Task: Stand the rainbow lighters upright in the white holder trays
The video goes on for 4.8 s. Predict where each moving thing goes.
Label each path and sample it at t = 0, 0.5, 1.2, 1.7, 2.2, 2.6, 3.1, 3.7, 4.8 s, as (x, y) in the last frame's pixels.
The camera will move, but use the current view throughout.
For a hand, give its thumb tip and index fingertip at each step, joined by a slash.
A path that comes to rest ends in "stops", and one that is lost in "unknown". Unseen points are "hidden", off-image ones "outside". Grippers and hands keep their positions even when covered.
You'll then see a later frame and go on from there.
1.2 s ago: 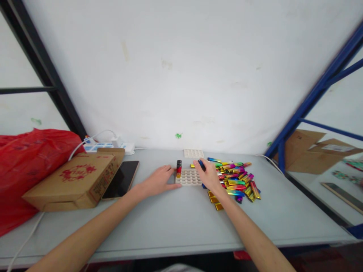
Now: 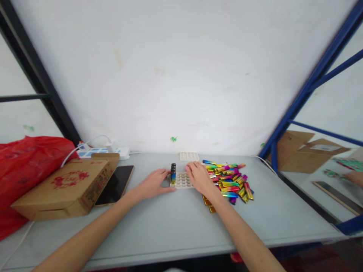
white holder tray: (182, 181) (184, 179) (185, 180) (184, 180) (183, 181) (180, 182) (180, 182) (178, 185) (177, 187)
blue and gold lighter: (210, 162) (210, 162) (205, 162) (201, 159) (193, 169) (187, 176) (187, 175) (179, 179) (174, 180)
right hand: (186, 168)/(186, 169) (206, 163)/(205, 160) (205, 161)/(206, 161) (202, 155)/(201, 154) unknown

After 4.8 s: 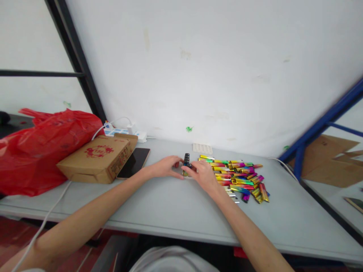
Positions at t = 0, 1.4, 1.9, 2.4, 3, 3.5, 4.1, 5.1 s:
white holder tray: (188, 175) (196, 171) (194, 174) stops
gold lighter: hidden hidden (205, 158) (208, 157) (211, 157) (204, 159) (197, 156) (192, 161)
right hand: (181, 168)/(189, 173) (207, 153)/(205, 157) (210, 158)/(209, 156) (210, 158)/(210, 157) (210, 148)/(206, 153) (198, 156)/(206, 169) (196, 156)/(196, 163) (204, 161)/(202, 161)

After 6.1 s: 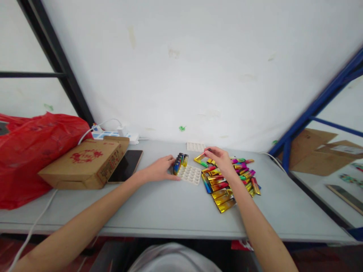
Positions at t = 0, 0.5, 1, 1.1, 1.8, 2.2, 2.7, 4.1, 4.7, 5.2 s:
red and gold lighter: (201, 156) (201, 162) (199, 157) (199, 157) (196, 162) (192, 162) (189, 162) (184, 163) stops
copper and gold lighter: hidden hidden hidden hidden hidden hidden hidden (208, 169) (216, 157) (209, 153)
right hand: (205, 152)/(204, 151) (200, 153)/(197, 151) (193, 155)/(191, 161) (192, 155)/(194, 164) (189, 159)/(195, 168) (188, 161)/(191, 168) (186, 163)/(188, 166) (220, 173)/(210, 169) (210, 156)/(211, 157) (206, 151)/(209, 152)

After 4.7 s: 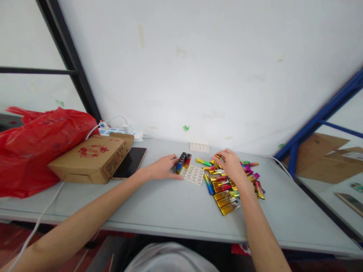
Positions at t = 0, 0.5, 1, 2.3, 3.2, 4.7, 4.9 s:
copper and gold lighter: (219, 158) (212, 153) (210, 153) (203, 159) (190, 164) (186, 165) (186, 165)
magenta and gold lighter: hidden hidden hidden hidden hidden (232, 163) (227, 155)
right hand: (213, 156)/(214, 158) (209, 152)/(212, 152) (204, 151)/(207, 163) (196, 156)/(200, 164) (188, 165)/(189, 167) (226, 163)/(235, 156) (221, 156)/(224, 147)

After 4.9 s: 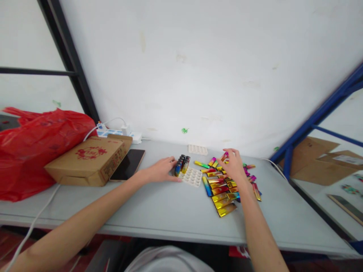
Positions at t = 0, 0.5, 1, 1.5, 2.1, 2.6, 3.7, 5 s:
magenta and gold lighter: (225, 157) (206, 154) (200, 163) (198, 168) (194, 166) (189, 167) (184, 170) (184, 170)
right hand: (219, 158)/(222, 150) (204, 156)/(208, 143) (199, 155)/(196, 162) (197, 160)/(199, 173) (194, 159)/(190, 167) (187, 167)/(188, 168) (204, 157)/(205, 165) (220, 154)/(218, 158)

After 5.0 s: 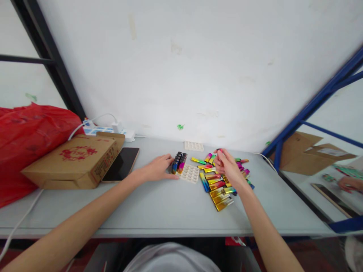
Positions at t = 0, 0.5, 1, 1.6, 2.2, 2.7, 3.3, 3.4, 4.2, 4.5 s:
red and gold lighter: (218, 153) (194, 162) (192, 161) (189, 165) (182, 167) (182, 168) stops
gold lighter: hidden hidden hidden hidden hidden hidden (228, 191) (228, 191) (224, 161) (205, 150)
right hand: (217, 150)/(215, 154) (186, 156)/(193, 168) (186, 157)/(190, 165) (182, 162)/(187, 170) (177, 170)/(182, 173) (177, 170)/(188, 176) (229, 200)/(226, 197) (233, 206)/(228, 201) (229, 160)/(227, 159) (201, 142)/(202, 145)

